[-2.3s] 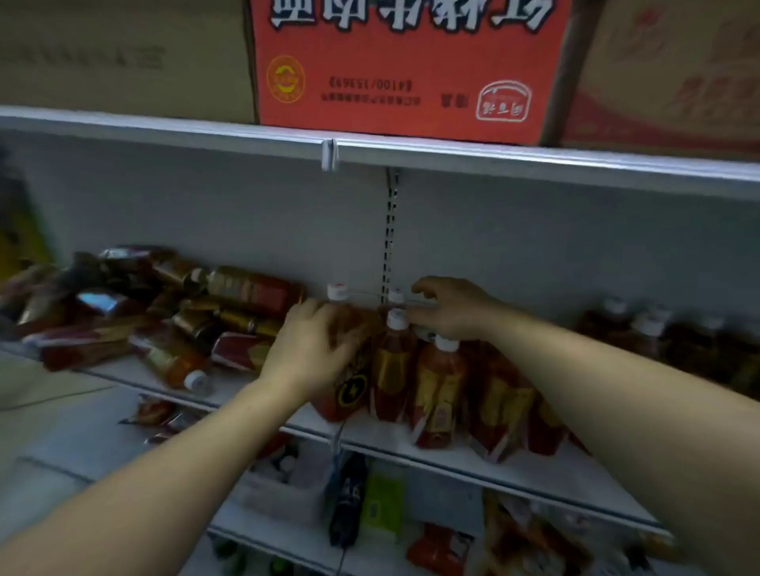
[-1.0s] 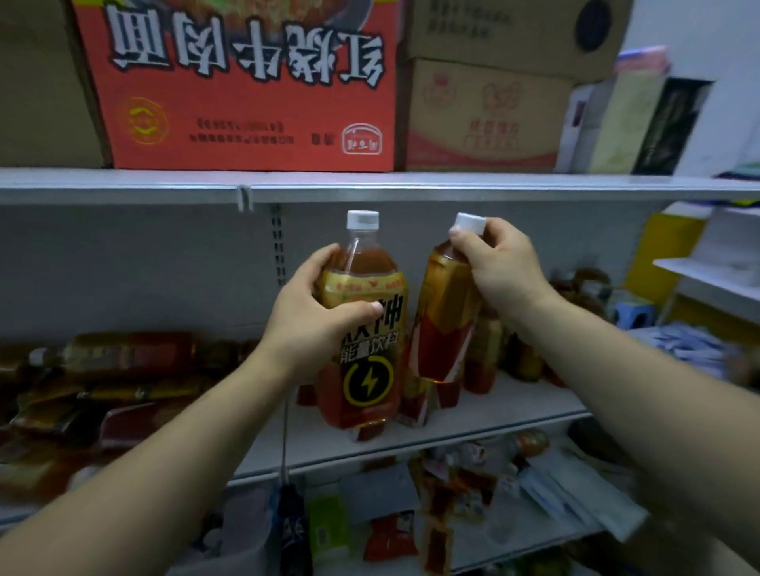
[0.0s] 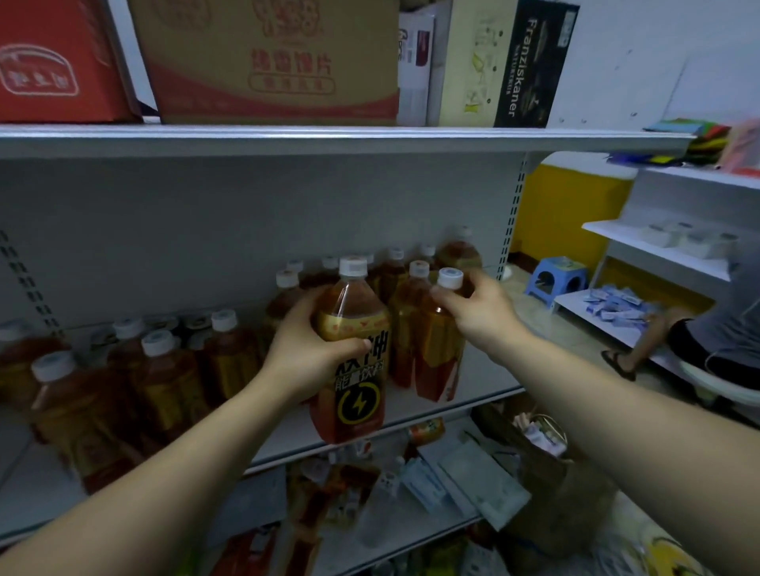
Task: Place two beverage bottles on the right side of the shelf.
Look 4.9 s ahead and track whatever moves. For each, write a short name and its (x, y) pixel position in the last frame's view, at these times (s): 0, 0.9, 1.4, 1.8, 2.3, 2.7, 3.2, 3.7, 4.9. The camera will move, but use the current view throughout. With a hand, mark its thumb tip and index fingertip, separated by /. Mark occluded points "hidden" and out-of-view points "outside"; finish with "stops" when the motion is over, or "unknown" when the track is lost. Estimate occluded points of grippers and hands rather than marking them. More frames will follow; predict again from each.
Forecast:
large energy drink bottle with lightning logo: (351, 360) (472, 338) (497, 326) (532, 320) (519, 284) (502, 270) (512, 258) stops
small amber drink bottle with white cap: (438, 341) (467, 317) (472, 310) (476, 304) (476, 304) (476, 304) (463, 310) (440, 300) (434, 299)
large energy drink bottle with lightning logo: (410, 321) (410, 321) (410, 321) (410, 321) (410, 321) (410, 321) (410, 321) (410, 321) (506, 307)
left hand: (369, 345)/(343, 290) (474, 328)/(435, 281) (505, 319)/(474, 275) (535, 334)/(487, 296) (523, 370)/(468, 359) (520, 374)/(469, 359) (441, 391)/(409, 380) (441, 394)/(377, 383) (486, 375)/(440, 356)
right hand: (432, 281)/(441, 274) (449, 286)/(451, 287) (510, 278)/(483, 267) (528, 307)/(520, 282) (515, 273)/(511, 255) (505, 256)/(502, 238) (456, 326)/(448, 277) (439, 305)/(444, 263) (513, 304)/(510, 260)

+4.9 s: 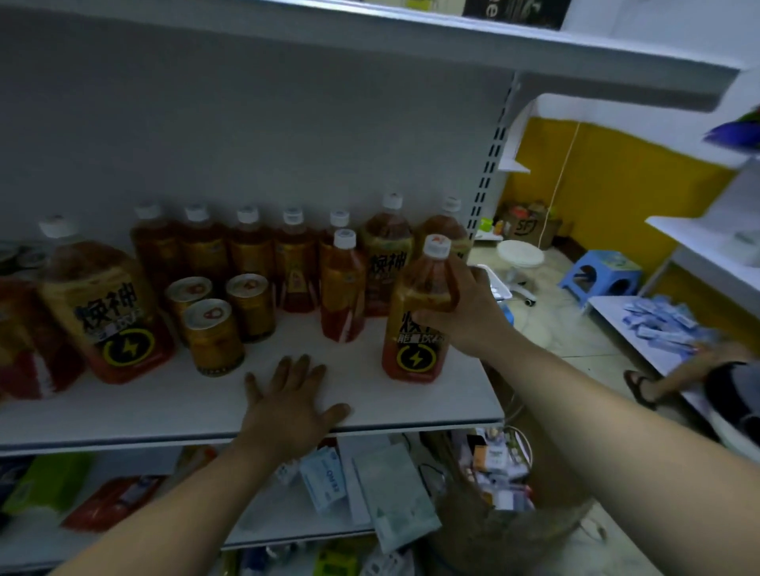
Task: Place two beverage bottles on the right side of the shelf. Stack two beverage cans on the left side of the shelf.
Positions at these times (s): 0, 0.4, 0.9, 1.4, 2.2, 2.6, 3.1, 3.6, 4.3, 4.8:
large energy drink bottle with lightning logo: (420, 315) (394, 289) (388, 291) stops
gold beverage can: (214, 337) (214, 337) (214, 337) (216, 336) (96, 394) outside outside outside outside outside
gold beverage can: (251, 306) (251, 306) (251, 306) (248, 305) (179, 344) outside outside outside outside outside
left hand: (350, 400)/(322, 357) (346, 403)/(320, 358) (259, 378)/(238, 345) (229, 343)/(214, 297) (108, 386)/(74, 334) outside outside outside outside outside
right hand: (417, 314)/(437, 252) (387, 284)/(412, 226) (313, 248)/(328, 192) (237, 320)/(258, 270) (143, 343)/(167, 309) outside outside outside outside outside

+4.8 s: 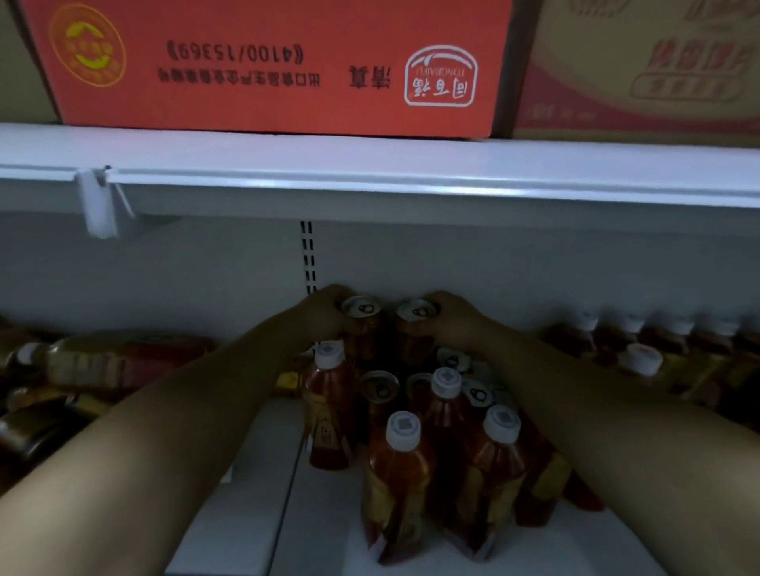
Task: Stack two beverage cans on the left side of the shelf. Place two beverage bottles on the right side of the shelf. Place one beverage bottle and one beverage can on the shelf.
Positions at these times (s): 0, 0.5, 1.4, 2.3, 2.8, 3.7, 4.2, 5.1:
small amber drink bottle with white cap: (330, 407) (330, 407) (315, 497) outside outside (745, 402) (741, 397) (741, 397)
small amber drink bottle with white cap: (398, 487) (398, 487) (390, 503) outside outside outside outside outside
large energy drink bottle with lightning logo: (636, 366) (636, 366) (636, 366) (636, 366) (636, 366) (636, 366) (636, 366) (624, 434)
gold beverage can: (640, 417) (640, 417) (640, 417) (640, 417) (640, 417) (640, 417) (640, 417) (619, 418)
left hand: (365, 331)/(362, 304) (336, 319)/(343, 318) (334, 532)/(301, 425) outside outside outside/(714, 364) outside/(696, 482) (690, 420)/(632, 380)
right hand: (398, 326)/(406, 319) (396, 313)/(410, 317) (362, 525)/(384, 407) outside outside outside outside (629, 420)/(610, 391)

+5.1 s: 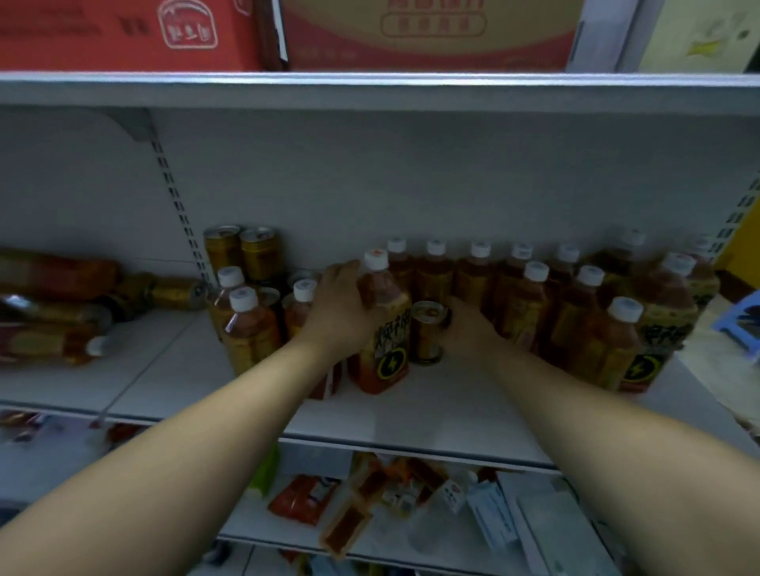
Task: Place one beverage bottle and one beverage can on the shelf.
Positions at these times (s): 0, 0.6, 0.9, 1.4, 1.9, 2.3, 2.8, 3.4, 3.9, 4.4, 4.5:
large energy drink bottle with lightning logo: (380, 327) (392, 328) (443, 359) (691, 436) (699, 382) (696, 382) (680, 379) stops
gold beverage can: (427, 331) (459, 361) (551, 421) outside outside (746, 448) (592, 411) (243, 409) (189, 372) (190, 341) (191, 343)
left hand: (397, 305)/(375, 278) (415, 335)/(394, 280) (454, 365)/(463, 315) (737, 453)/(729, 365) (740, 395)/(709, 331) (718, 390)/(691, 300) (496, 407)/(467, 346) (226, 478)/(227, 420) (142, 403)/(132, 358) (145, 380)/(148, 335) (154, 352)/(159, 311)
right hand: (416, 326)/(429, 310) (452, 359)/(466, 337) (531, 414)/(557, 387) (745, 447)/outside outside (754, 448)/outside (584, 404)/(623, 368) (183, 426)/(220, 380) (140, 374)/(161, 348) (138, 324)/(177, 286) (145, 300)/(174, 265)

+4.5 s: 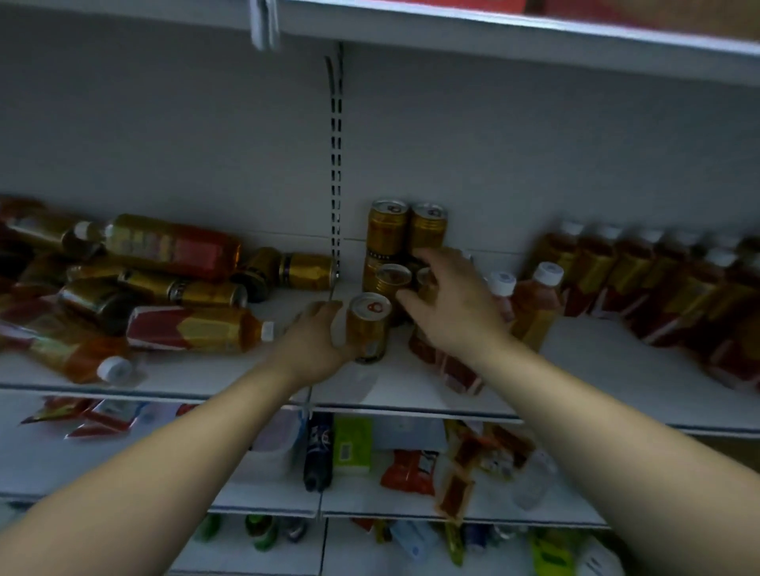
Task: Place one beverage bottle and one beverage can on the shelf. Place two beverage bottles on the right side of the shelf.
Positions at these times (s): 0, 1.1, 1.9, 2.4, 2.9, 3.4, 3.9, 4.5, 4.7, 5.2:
small amber drink bottle with white cap: (496, 303) (553, 373) (666, 329) (649, 305) (672, 296) (674, 285) stops
small amber drink bottle with white cap: (536, 309) (596, 356) (702, 329) (708, 329) (708, 329) (717, 327) outside (752, 347) (759, 330) (706, 327)
left hand: (365, 340)/(341, 296) (572, 377)/(567, 320) (683, 344)/(683, 287) (661, 312)/(652, 271) (686, 290)/(654, 253) (738, 342)/(701, 287) outside outside outside/(743, 283) (747, 349)/(682, 298)
right hand: (398, 287)/(412, 248) (627, 312)/(642, 301) (729, 292)/(725, 288) outside outside outside outside outside outside outside

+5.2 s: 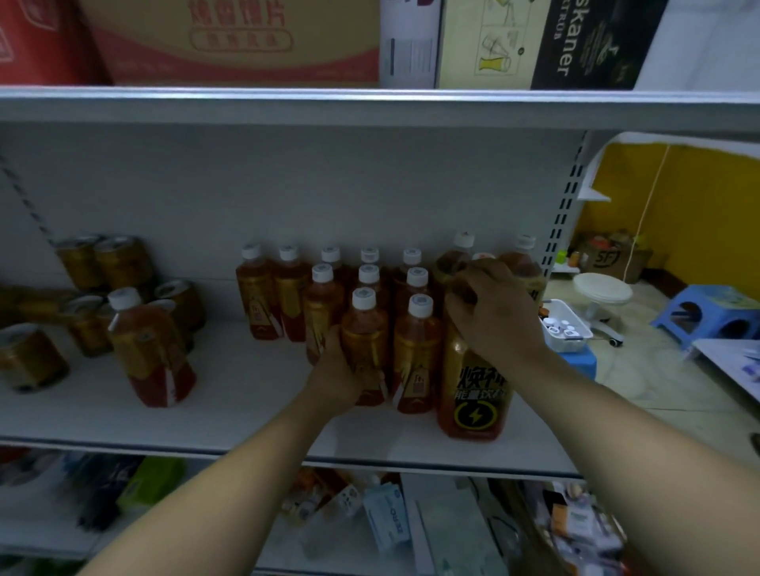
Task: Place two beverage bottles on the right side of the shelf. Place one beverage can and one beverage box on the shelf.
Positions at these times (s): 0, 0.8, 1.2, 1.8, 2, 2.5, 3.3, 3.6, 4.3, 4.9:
gold beverage can: (28, 356) (28, 356) (28, 356) (28, 356) (28, 356) (31, 356) (137, 353) (128, 356) stops
small amber drink bottle with white cap: (323, 311) (324, 311) (320, 316) (305, 299) stops
small amber drink bottle with white cap: (151, 349) (151, 349) (151, 349) (151, 349) (147, 350) (164, 349) (235, 359) (253, 361) (322, 351) (311, 350)
left hand: (389, 371)/(354, 318) (328, 313)/(314, 293) (336, 326)/(316, 293) (105, 365)/(102, 324) (4, 372)/(4, 333) (18, 359)/outside (123, 351)/(109, 336) (217, 390)/(217, 337) (325, 396)/(310, 338) (266, 373)/(257, 318)
right hand: (452, 294)/(455, 280) (417, 295)/(441, 269) (412, 298)/(436, 277) (154, 326)/(192, 299) (82, 338)/(133, 294) (112, 351)/(144, 305) (200, 360)/(237, 312) (220, 353)/(259, 313) (376, 323)/(414, 277) (321, 292)/(366, 255)

